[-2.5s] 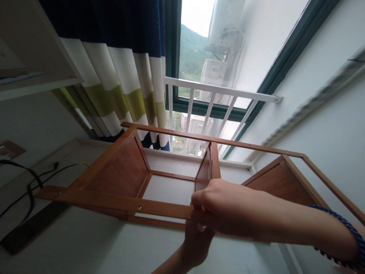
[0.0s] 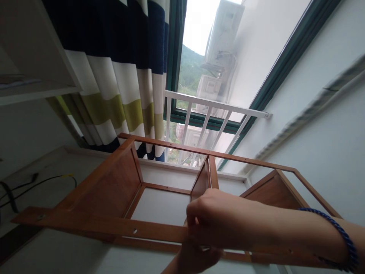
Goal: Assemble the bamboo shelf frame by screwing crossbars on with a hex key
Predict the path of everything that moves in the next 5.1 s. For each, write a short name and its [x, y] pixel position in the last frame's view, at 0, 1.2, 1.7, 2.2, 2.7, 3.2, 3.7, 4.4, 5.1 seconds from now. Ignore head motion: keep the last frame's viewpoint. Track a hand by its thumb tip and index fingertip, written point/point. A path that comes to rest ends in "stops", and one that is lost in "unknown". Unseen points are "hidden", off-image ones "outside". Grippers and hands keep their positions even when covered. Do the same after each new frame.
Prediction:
black L-shaped hex key: hidden hidden hidden hidden hidden [228, 240] [228, 250] [227, 253] [221, 243]
bamboo shelf frame: [204, 181] [212, 197] [209, 190] [209, 190] [209, 190] [213, 198] stops
left hand: [223, 245]/[219, 237] [205, 238]/[213, 236] [200, 215]/[204, 229] unknown

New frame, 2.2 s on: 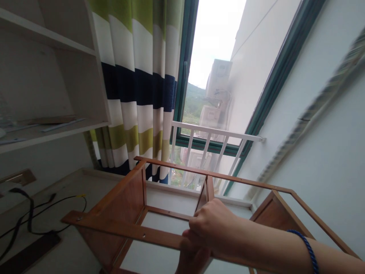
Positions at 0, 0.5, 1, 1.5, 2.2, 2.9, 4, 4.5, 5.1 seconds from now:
black L-shaped hex key: hidden hidden [222, 250] [220, 258] [218, 258] [215, 253] hidden hidden hidden
bamboo shelf frame: [207, 206] [206, 204] [209, 212] [210, 212] [209, 211] [210, 210] [213, 216] stops
right hand: [188, 235]/[199, 237] [212, 223]/[219, 234] [244, 261]/[230, 250] [230, 273]/[219, 263] outside/[213, 266] outside/[216, 269] outside/[223, 267] outside/[221, 265] outside

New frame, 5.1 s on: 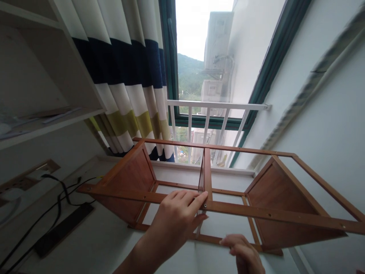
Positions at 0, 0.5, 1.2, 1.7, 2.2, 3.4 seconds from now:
left hand: [203, 216]/[207, 196] [199, 210]/[207, 197] [199, 209]/[210, 199] [200, 206]/[207, 199] stops
right hand: [241, 250]/[231, 246] [219, 225]/[214, 219] [204, 218]/[210, 225] [205, 217]/[204, 209] stops

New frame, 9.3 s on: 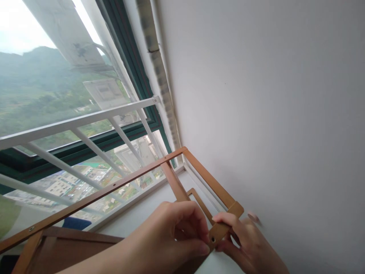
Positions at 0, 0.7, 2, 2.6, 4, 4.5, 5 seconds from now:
bamboo shelf frame: [68, 250] [78, 249] outside outside outside outside outside
small metal screw: hidden [215, 226] [214, 252] stops
left hand: [210, 254]/[208, 245] [214, 245]/[211, 230] unknown
right hand: [220, 244]/[215, 221] [220, 252]/[218, 226] [225, 246]/[219, 219] [223, 256]/[220, 246] [214, 256]/[214, 262] [213, 257]/[210, 257] [213, 257]/[212, 259]

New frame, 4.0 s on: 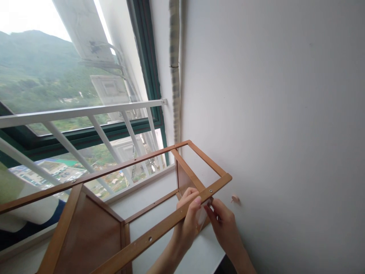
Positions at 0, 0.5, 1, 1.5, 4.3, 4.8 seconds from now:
bamboo shelf frame: [91, 230] [95, 227] [89, 232] [87, 240] outside outside
left hand: [199, 197]/[205, 209] [199, 198]/[202, 207] [200, 199]/[206, 205] [200, 199]/[209, 203] outside outside
right hand: [207, 208]/[207, 214] [207, 208]/[204, 211] [207, 208]/[206, 212] [207, 210]/[210, 205] unknown

